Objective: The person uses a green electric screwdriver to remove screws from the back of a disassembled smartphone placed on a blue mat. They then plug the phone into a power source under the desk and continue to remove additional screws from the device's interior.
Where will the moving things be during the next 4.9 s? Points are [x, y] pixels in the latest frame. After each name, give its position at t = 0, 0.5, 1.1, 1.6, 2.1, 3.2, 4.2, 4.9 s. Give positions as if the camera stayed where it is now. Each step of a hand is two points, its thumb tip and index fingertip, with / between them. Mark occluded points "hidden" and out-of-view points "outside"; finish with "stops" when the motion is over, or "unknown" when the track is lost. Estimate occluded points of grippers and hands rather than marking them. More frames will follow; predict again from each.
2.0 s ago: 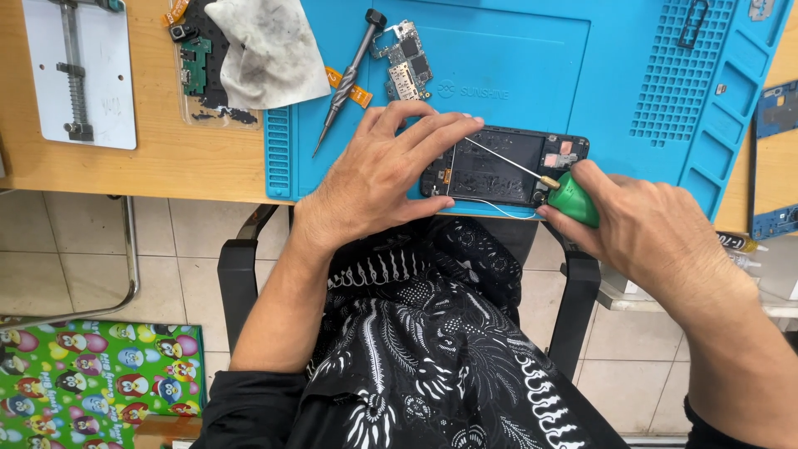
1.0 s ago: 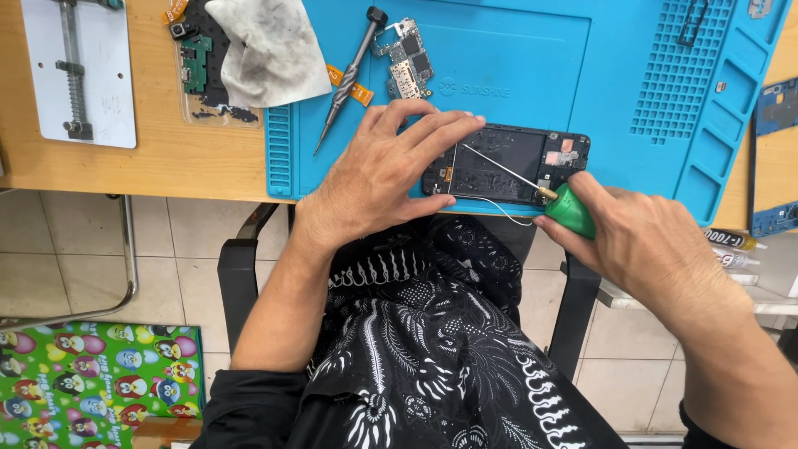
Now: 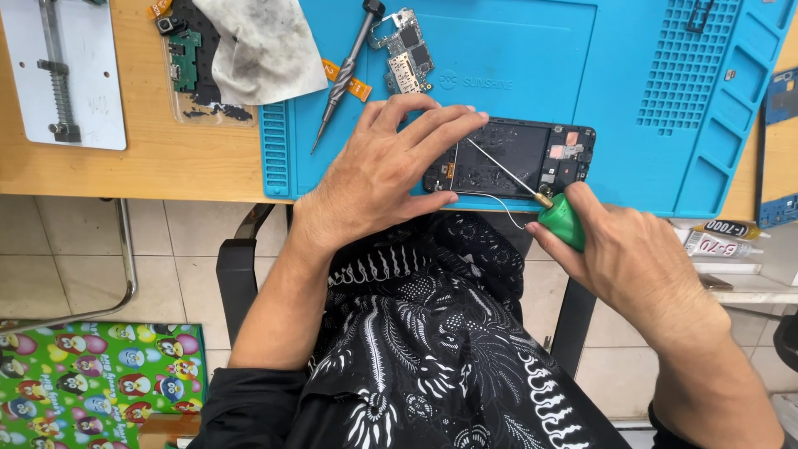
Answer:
green electric screwdriver: [561, 220] [565, 223] [566, 225] [565, 221] [563, 225] [567, 213] [536, 287] [439, 333]
left hand: [452, 202]/[480, 116] [452, 201]/[479, 116] [450, 201]/[480, 117] [451, 200]/[479, 117] [451, 199]/[480, 117] [452, 199]/[480, 117] [493, 285]/[490, 274] outside
right hand: [533, 235]/[579, 208] [536, 240]/[585, 215] [537, 241]/[586, 219] [537, 236]/[587, 215] [536, 240]/[581, 215] [538, 227]/[586, 204] [502, 300]/[524, 265] [415, 360]/[432, 312]

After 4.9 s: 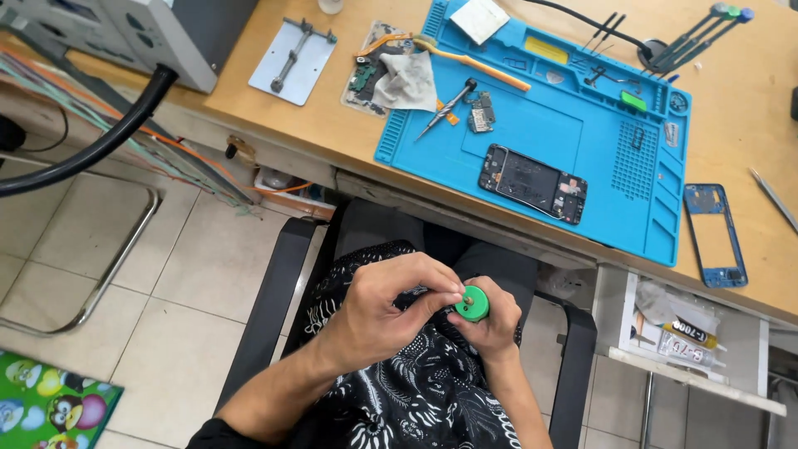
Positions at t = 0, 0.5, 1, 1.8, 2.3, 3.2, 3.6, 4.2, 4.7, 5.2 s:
green electric screwdriver: [471, 303] [503, 290] [442, 295] [629, 269] [580, 282] [497, 284] [493, 284] [446, 296] [448, 287] [450, 283]
left hand: [460, 299]/[457, 293] [257, 245]/[257, 243] [288, 260]/[290, 256] [421, 209]/[422, 174] [529, 205]/[525, 155] [536, 204]/[558, 163] [529, 157]/[531, 122] [288, 242]/[288, 241] [315, 187]/[305, 195] [297, 177]/[297, 169]
right hand: [449, 320]/[465, 292] [476, 295]/[492, 284] [427, 301]/[439, 293] [620, 269]/[624, 255] [577, 283]/[573, 272] [485, 291]/[493, 273] [480, 289]/[489, 272] [436, 304]/[445, 284] [436, 290]/[448, 280] [444, 289]/[448, 279]

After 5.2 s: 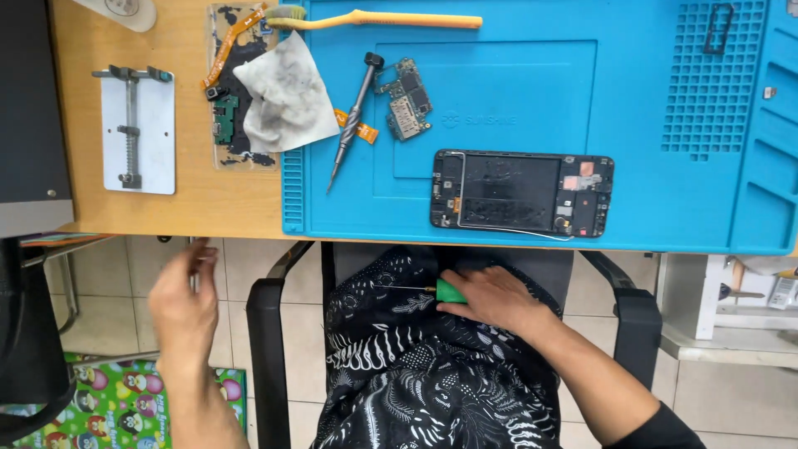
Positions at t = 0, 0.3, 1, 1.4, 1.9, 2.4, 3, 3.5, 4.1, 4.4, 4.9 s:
green electric screwdriver: [449, 292] [454, 287] [454, 282] [454, 284] [454, 283] [451, 281] [449, 292] [641, 256] [623, 236] [622, 229] [612, 231]
left hand: [219, 256]/[218, 244] [507, 242]/[488, 167] [517, 229]/[501, 163] [513, 232]/[502, 176] [506, 228]/[493, 184] [225, 258]/[226, 263] [281, 211]/[287, 209] [260, 262]/[273, 258] [419, 237]/[408, 202] [485, 247]/[467, 151] [480, 236]/[464, 153]
right hand: [441, 306]/[448, 284] [447, 303]/[456, 275] [445, 302]/[456, 277] [447, 302]/[456, 275] [445, 302]/[456, 276] [439, 297]/[447, 270] [434, 304]/[447, 274] [604, 283]/[640, 227] [598, 262]/[632, 212] [596, 255]/[635, 206] [587, 256]/[619, 207]

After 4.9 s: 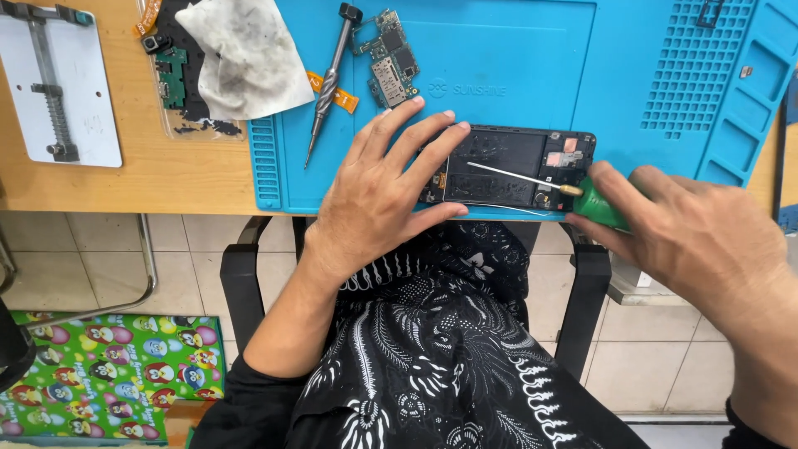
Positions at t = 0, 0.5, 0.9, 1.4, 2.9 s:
green electric screwdriver: [597, 202] [586, 221] [578, 234] [577, 229] [566, 224]
left hand: [475, 211]/[465, 127] [477, 208]/[456, 134] [490, 205]/[462, 129] stops
right hand: [571, 226]/[607, 180] [557, 243]/[596, 192] [548, 254]/[591, 221] [551, 247]/[587, 208] [540, 247]/[577, 208]

